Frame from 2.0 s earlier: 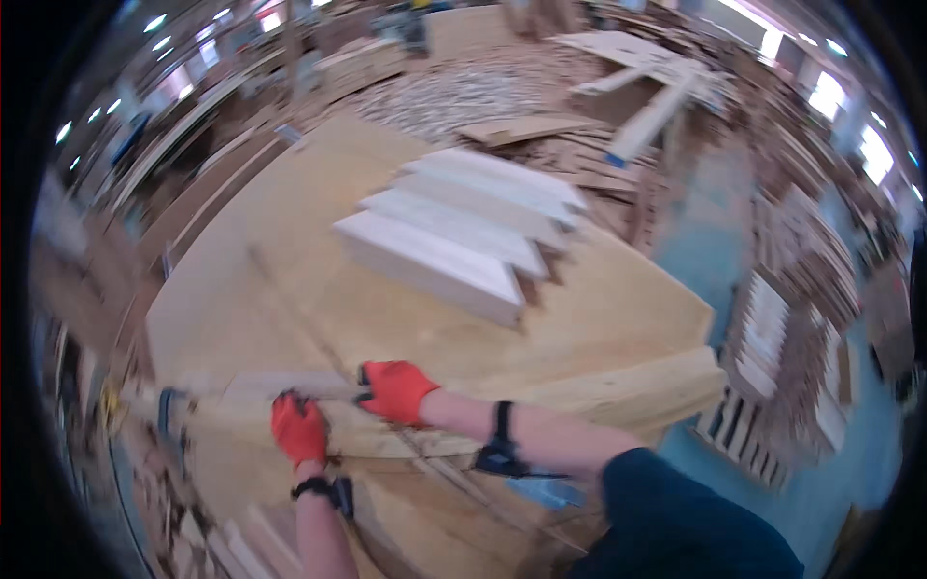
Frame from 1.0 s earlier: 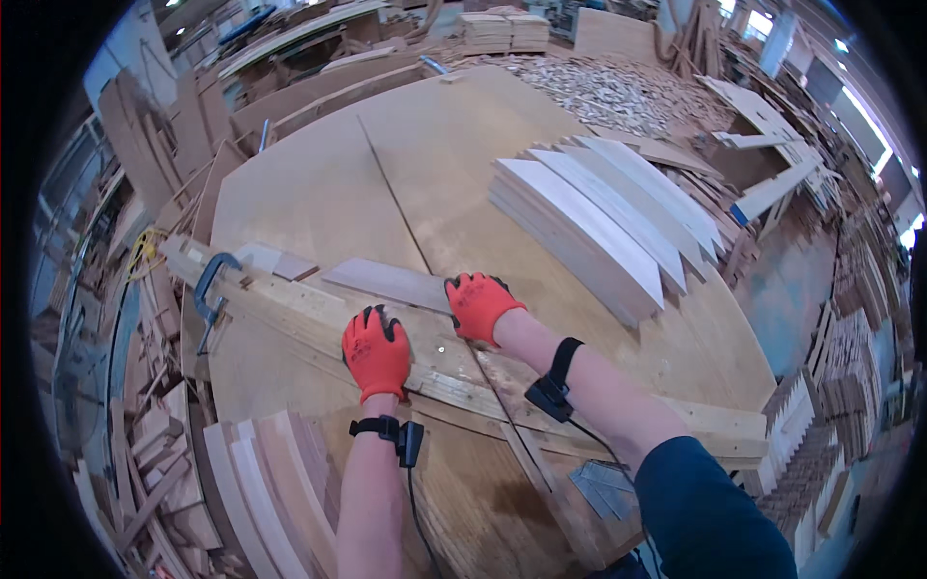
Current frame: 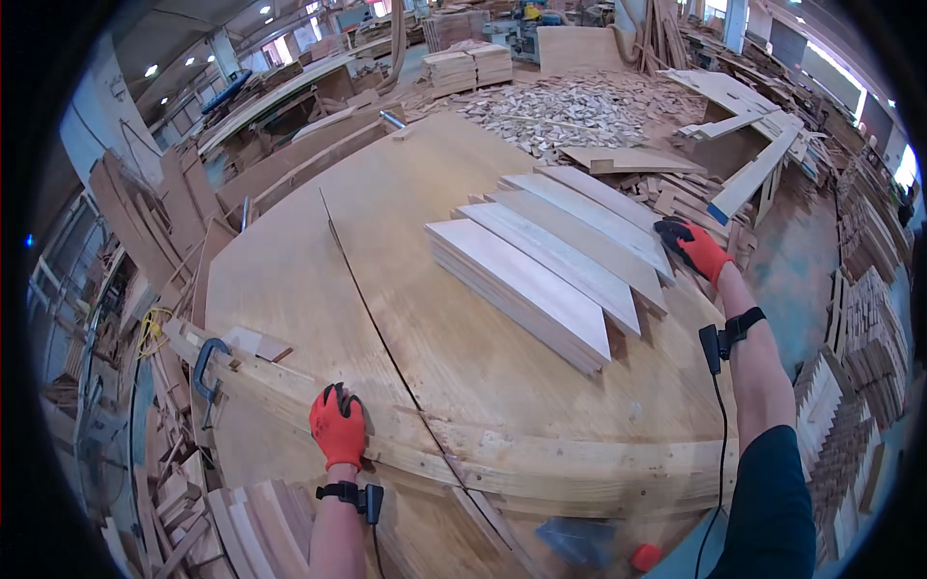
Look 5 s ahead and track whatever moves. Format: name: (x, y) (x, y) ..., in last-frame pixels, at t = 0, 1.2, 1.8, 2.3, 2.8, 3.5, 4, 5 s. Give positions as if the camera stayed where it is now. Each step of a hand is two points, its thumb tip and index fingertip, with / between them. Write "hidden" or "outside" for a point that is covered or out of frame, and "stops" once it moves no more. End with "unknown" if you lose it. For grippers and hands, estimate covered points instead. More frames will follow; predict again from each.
left hand: (352, 402)/(339, 388) (332, 392)/(325, 380) (332, 388)/(327, 377) (330, 383)/(324, 372) (329, 383)/(322, 371) (316, 381)/(308, 369) stops
right hand: (673, 242)/(660, 225) (604, 397)/(613, 363) (581, 388)/(592, 355) (576, 382)/(589, 350) (581, 379)/(592, 346) (610, 390)/(607, 357) (618, 388)/(618, 353) (606, 382)/(604, 345)

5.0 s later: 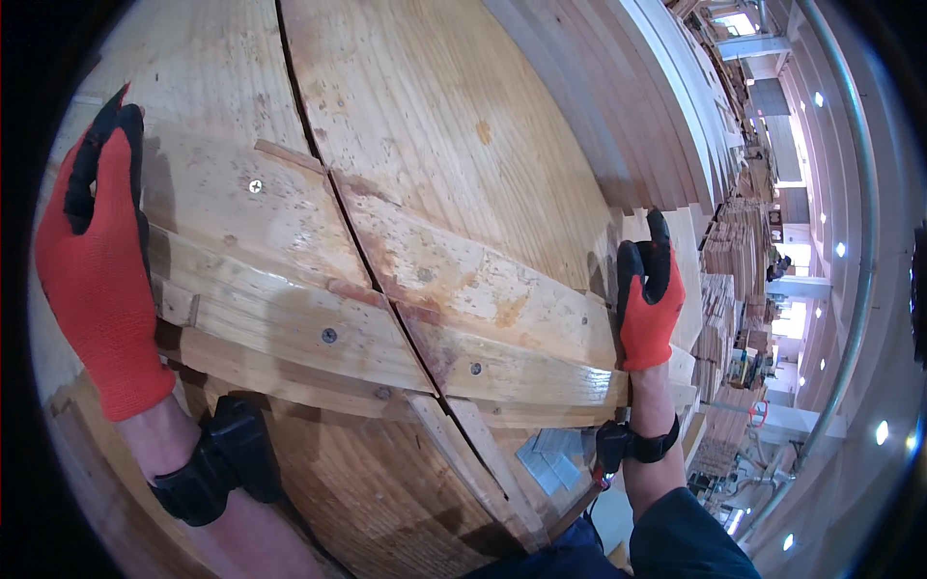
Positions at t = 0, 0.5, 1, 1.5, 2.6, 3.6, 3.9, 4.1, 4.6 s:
left hand: (116, 141)/(109, 118) (116, 141)/(113, 114) (115, 140)/(111, 112) (115, 144)/(111, 115) (133, 155)/(126, 122) unknown
right hand: (630, 265)/(654, 220) (647, 271)/(662, 231) (653, 269)/(674, 225) (651, 261)/(686, 213) (637, 262)/(667, 227) (560, 216)/(563, 201) (572, 226)/(572, 204) (527, 335)/(518, 236) (599, 177)/(585, 117)

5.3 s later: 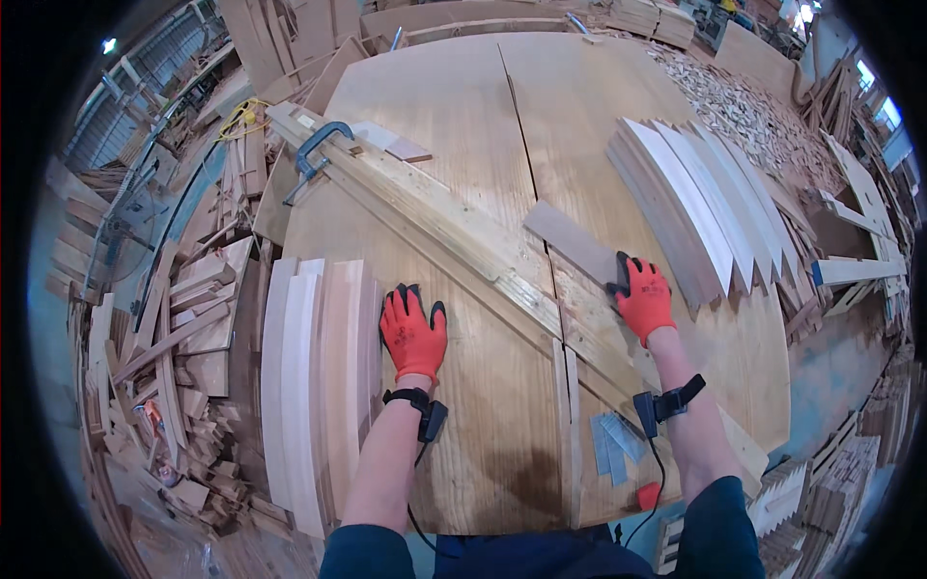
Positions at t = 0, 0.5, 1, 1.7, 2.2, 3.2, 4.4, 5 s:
tan wooden board: (608, 268) (611, 279) (608, 274) (611, 280) (612, 341) (604, 401) (636, 439) (592, 389)
plywood saw sled with angled fence: (556, 297) (555, 292) (549, 283) (545, 295) (527, 347) (520, 411) (550, 506) (550, 506)
small triangular wood offcut: hidden hidden hidden hidden hidden hidden (525, 363) (859, 414)
left hand: (437, 309)/(409, 287) (436, 304)/(409, 281) (432, 290)/(407, 268) (432, 289)/(409, 269) (407, 334)/(388, 315) (391, 373)/(370, 351) (555, 396)/(527, 364) (677, 550)/(712, 499)
right hand: (618, 293)/(629, 261) (619, 302)/(631, 273) (616, 291)/(627, 270) (596, 297)/(620, 276) (570, 344)/(598, 326) (562, 399)/(599, 377) (650, 532)/(687, 498) (641, 501)/(669, 471)

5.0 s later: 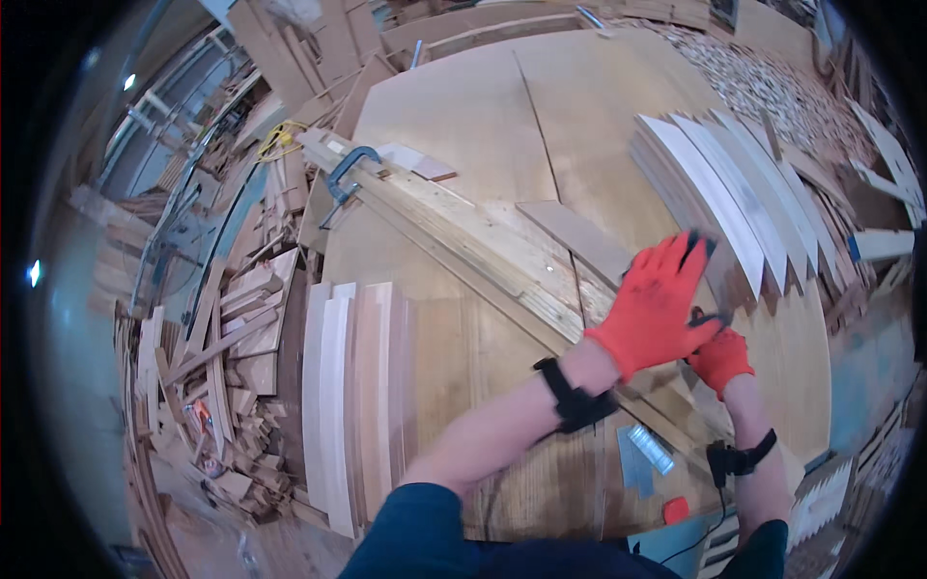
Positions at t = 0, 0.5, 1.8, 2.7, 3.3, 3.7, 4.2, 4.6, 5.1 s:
tan wooden board: (608, 258) (564, 228) (516, 183) (512, 138) (516, 145) (510, 163) (511, 189) (520, 186) (527, 189)
plywood saw sled with angled fence: (579, 297) (579, 297) (553, 218) (547, 145) (547, 152) (558, 201) (571, 250) (586, 252) (586, 252)
small triangular wood offcut: hidden hidden hidden hidden hidden (562, 167) (583, 212) (566, 238) hidden
left hand: (704, 324)/(698, 250) (529, 276)/(521, 242) (503, 175)/(499, 163) (504, 122)/(498, 115) (504, 129)/(497, 123) (507, 159)/(497, 151) (507, 192)/(497, 179) (511, 188)/(499, 176) (526, 207)/(505, 185)
right hand: (684, 356)/(701, 323) (627, 287)/(633, 257) (603, 240)/(612, 235) (591, 154)/(597, 157) (588, 163)/(593, 168) (597, 207)/(605, 209) (592, 227)/(607, 208) (595, 239)/(597, 223) (542, 192)/(548, 163)

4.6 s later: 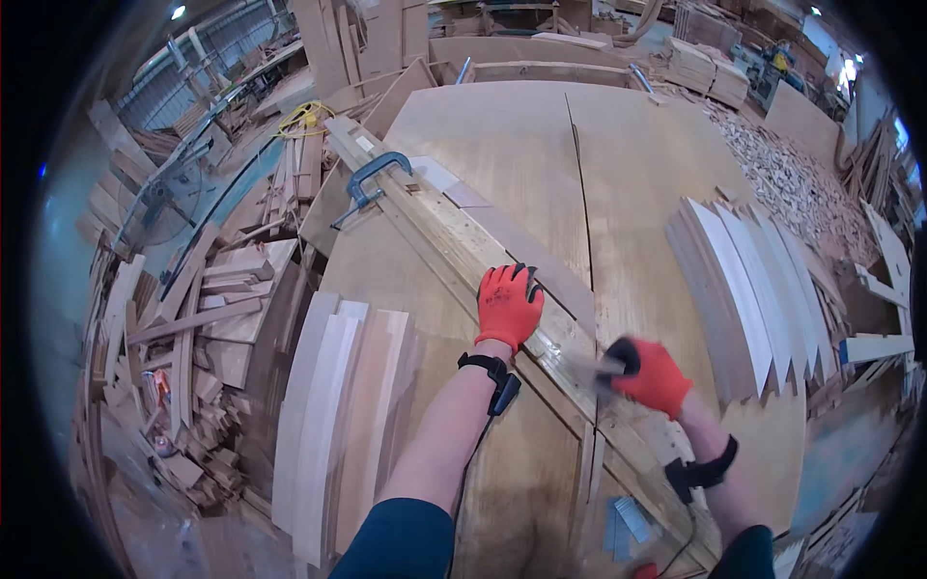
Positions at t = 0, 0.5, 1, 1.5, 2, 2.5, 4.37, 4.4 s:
tan wooden board: (533, 256) (537, 258) (525, 262) (616, 290) (732, 295) (739, 302) stops
pale pinkish wooden board: (294, 405) (294, 405) (294, 405) (316, 409) (475, 485) (676, 372) (641, 381) (642, 379)
left hand: (537, 290)/(526, 270) (553, 328)/(535, 295) (333, 423)/(284, 386) (338, 432)/(296, 390) (440, 437)/(433, 375) (634, 411)/(654, 364) (493, 349)/(473, 323) (494, 349)/(474, 323)
right hand: (616, 380)/(622, 360) (568, 298)/(581, 264) (567, 306)/(578, 277) (652, 335)/(659, 302) (756, 361)/(775, 328) (683, 426)/(706, 384) (631, 400)/(657, 380) (632, 398)/(657, 379)

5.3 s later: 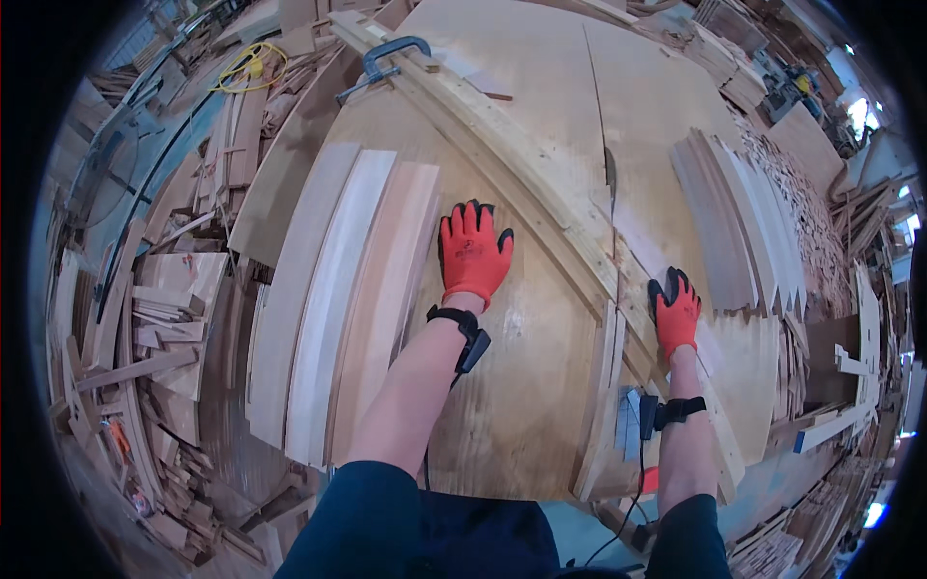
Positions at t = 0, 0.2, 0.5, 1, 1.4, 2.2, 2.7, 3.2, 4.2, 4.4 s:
pale pinkish wooden board: (659, 277) (660, 279) (671, 280) (699, 276) (716, 263) (730, 291) (692, 260) (605, 197) (562, 171) (558, 157)
plywood saw sled with angled fence: (616, 268) (617, 267) (630, 267) (666, 259) (690, 252) (690, 252) (690, 252) (690, 252) (684, 248) (672, 221)
left hand: (506, 234)/(484, 206) (502, 239)/(479, 210) (497, 242)/(475, 212) (492, 263)/(463, 229) (528, 233)/(504, 197) (790, 372)/(776, 361) (695, 253)/(678, 202) (590, 227)/(571, 193) (556, 186)/(540, 166) (548, 171)/(530, 151)

